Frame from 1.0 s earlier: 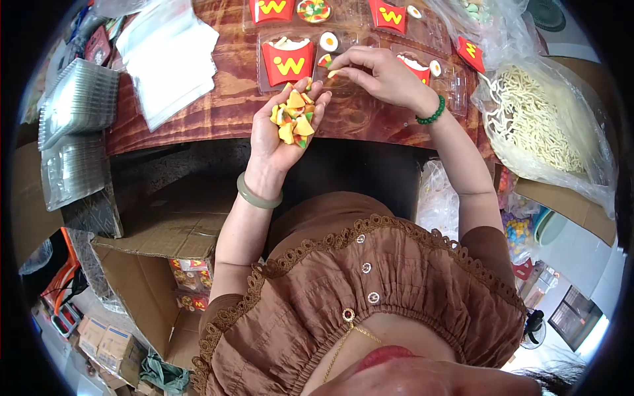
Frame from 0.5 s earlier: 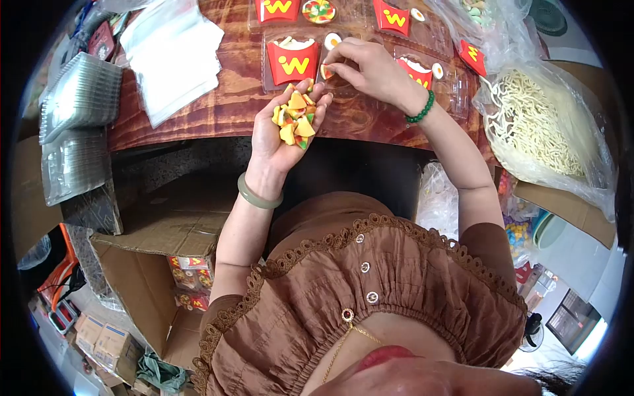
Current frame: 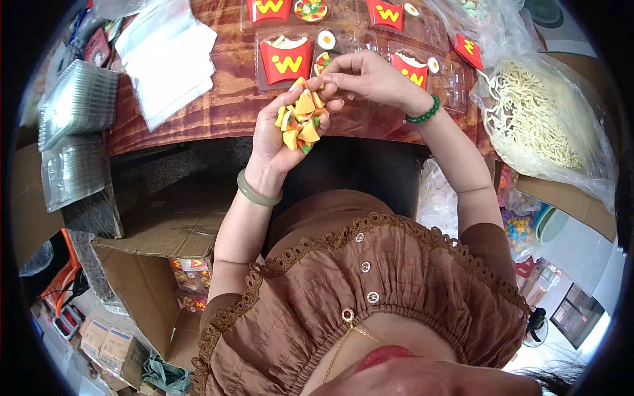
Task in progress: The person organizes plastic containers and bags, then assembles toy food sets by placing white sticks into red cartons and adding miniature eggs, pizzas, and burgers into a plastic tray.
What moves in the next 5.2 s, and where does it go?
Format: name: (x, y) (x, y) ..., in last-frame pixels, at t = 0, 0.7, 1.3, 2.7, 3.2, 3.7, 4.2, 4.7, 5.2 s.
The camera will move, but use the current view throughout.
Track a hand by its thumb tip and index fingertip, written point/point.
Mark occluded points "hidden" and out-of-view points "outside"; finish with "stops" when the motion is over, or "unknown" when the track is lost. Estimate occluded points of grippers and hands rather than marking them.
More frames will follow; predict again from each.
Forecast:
handful of yellow toy pizza slices: (299, 120) (300, 120) (289, 116) (286, 111) (311, 126) (294, 116) (294, 112) stops
miniature toy pizza slice: (322, 85) (327, 80) (334, 69) (327, 79) (329, 78) stops
miniature toy pizza slice: hidden hidden hidden hidden (321, 89) (340, 60) (341, 68) (342, 76) (344, 77)
left hand: (293, 85)/(321, 79) (295, 87)/(323, 78) (278, 89)/(300, 76) (274, 84)/(293, 72) (308, 87)/(338, 88) (290, 85)/(317, 73) stops
right hand: (327, 81)/(322, 86) (336, 74)/(325, 73) (343, 63)/(331, 57) (333, 72)/(337, 70) (318, 84)/(317, 91) (345, 60)/(339, 56) (349, 69)/(340, 68) (350, 70)/(348, 62) (349, 77)/(343, 71)

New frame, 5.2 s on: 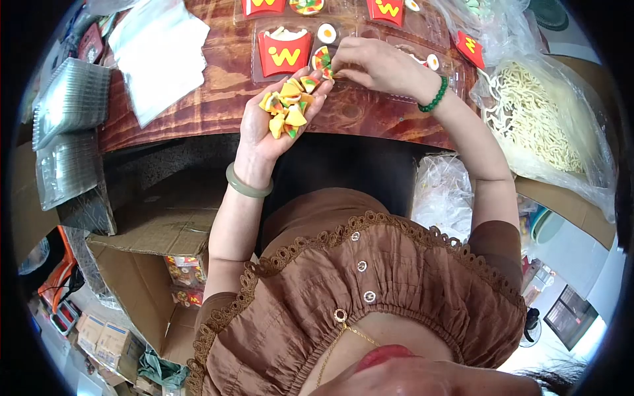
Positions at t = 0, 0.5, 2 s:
handful of yellow toy pizza slices: (287, 107) (296, 105) (305, 105)
miniature toy pizza slice: (309, 84) (319, 82) (323, 65)
left hand: (279, 81)/(307, 69) (287, 79)/(315, 68) (298, 75)/(326, 67)
right hand: (344, 72)/(339, 66) (331, 80)/(331, 69) (332, 74)/(328, 69)

